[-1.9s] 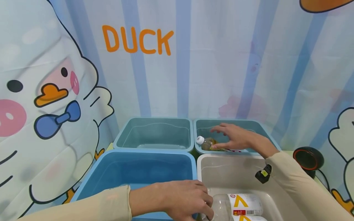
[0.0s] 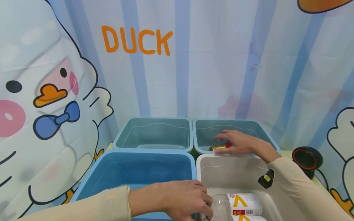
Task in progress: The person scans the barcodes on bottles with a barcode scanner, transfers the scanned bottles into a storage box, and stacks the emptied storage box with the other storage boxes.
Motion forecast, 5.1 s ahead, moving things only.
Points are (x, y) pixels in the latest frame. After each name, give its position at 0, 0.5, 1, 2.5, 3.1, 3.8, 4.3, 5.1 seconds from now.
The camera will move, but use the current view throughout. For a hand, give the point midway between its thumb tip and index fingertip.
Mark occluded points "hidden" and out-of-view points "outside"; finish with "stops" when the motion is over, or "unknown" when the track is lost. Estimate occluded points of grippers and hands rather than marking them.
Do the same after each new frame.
clear bottle with white and yellow V label: (235, 205) (235, 205) (235, 205) (235, 205) (236, 205) (232, 201) (234, 199) (236, 187)
right hand: (212, 145) (214, 146) (214, 149) (206, 189) (208, 197) (211, 200) (213, 197) (212, 186)

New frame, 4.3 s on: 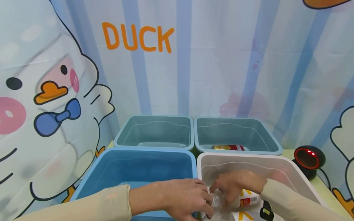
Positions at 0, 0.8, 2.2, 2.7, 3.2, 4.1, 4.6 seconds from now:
clear bottle with white and yellow V label: (235, 198) (237, 186) (252, 157) (268, 148) (284, 133) (303, 128) (308, 133)
right hand: (214, 196) (212, 184) (229, 146) (245, 132) (265, 117) (287, 110) (292, 113)

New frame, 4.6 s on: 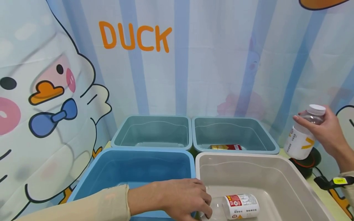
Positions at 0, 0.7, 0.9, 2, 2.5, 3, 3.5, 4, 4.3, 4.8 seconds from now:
clear bottle with white and yellow V label: (304, 133) (304, 143) (304, 145) (305, 151) (306, 146) (297, 130) (272, 123) (235, 122) (219, 121) (190, 121)
right hand: (289, 113) (292, 123) (292, 125) (294, 130) (295, 126) (279, 112) (245, 109) (214, 113) (199, 114) (172, 120)

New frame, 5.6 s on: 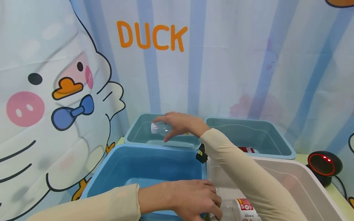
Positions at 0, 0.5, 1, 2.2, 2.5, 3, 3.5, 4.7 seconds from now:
clear bottle with white and yellow V label: (175, 130) (172, 130) (173, 140) (141, 138) stops
clear bottle with white and yellow V label: (240, 210) (240, 210) (240, 210) (240, 210) (240, 210) (240, 210) (240, 210) (246, 205)
right hand: (159, 131) (156, 132) (157, 129) (200, 144) (211, 157) (224, 182) (220, 197) (219, 200)

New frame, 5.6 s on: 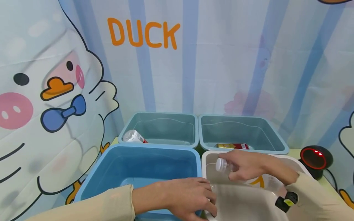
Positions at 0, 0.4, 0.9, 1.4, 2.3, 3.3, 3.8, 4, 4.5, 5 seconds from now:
clear bottle with white and yellow V label: (245, 173) (253, 157) (276, 142) (299, 131) (317, 128) hidden hidden (316, 152) (315, 153) (320, 150)
right hand: (220, 166) (226, 148) (254, 128) (277, 115) (300, 109) unknown

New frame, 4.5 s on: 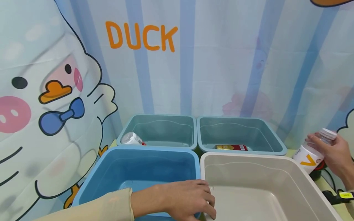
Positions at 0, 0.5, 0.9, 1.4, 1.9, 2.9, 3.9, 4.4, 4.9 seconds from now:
clear bottle with white and yellow V label: (313, 153) (317, 150) (314, 136) (296, 121) (264, 112) (209, 120) (174, 130) (169, 132) hidden
right hand: (299, 134) (303, 129) (301, 116) (287, 103) (253, 99) (190, 113) (157, 126) (153, 129) (158, 133)

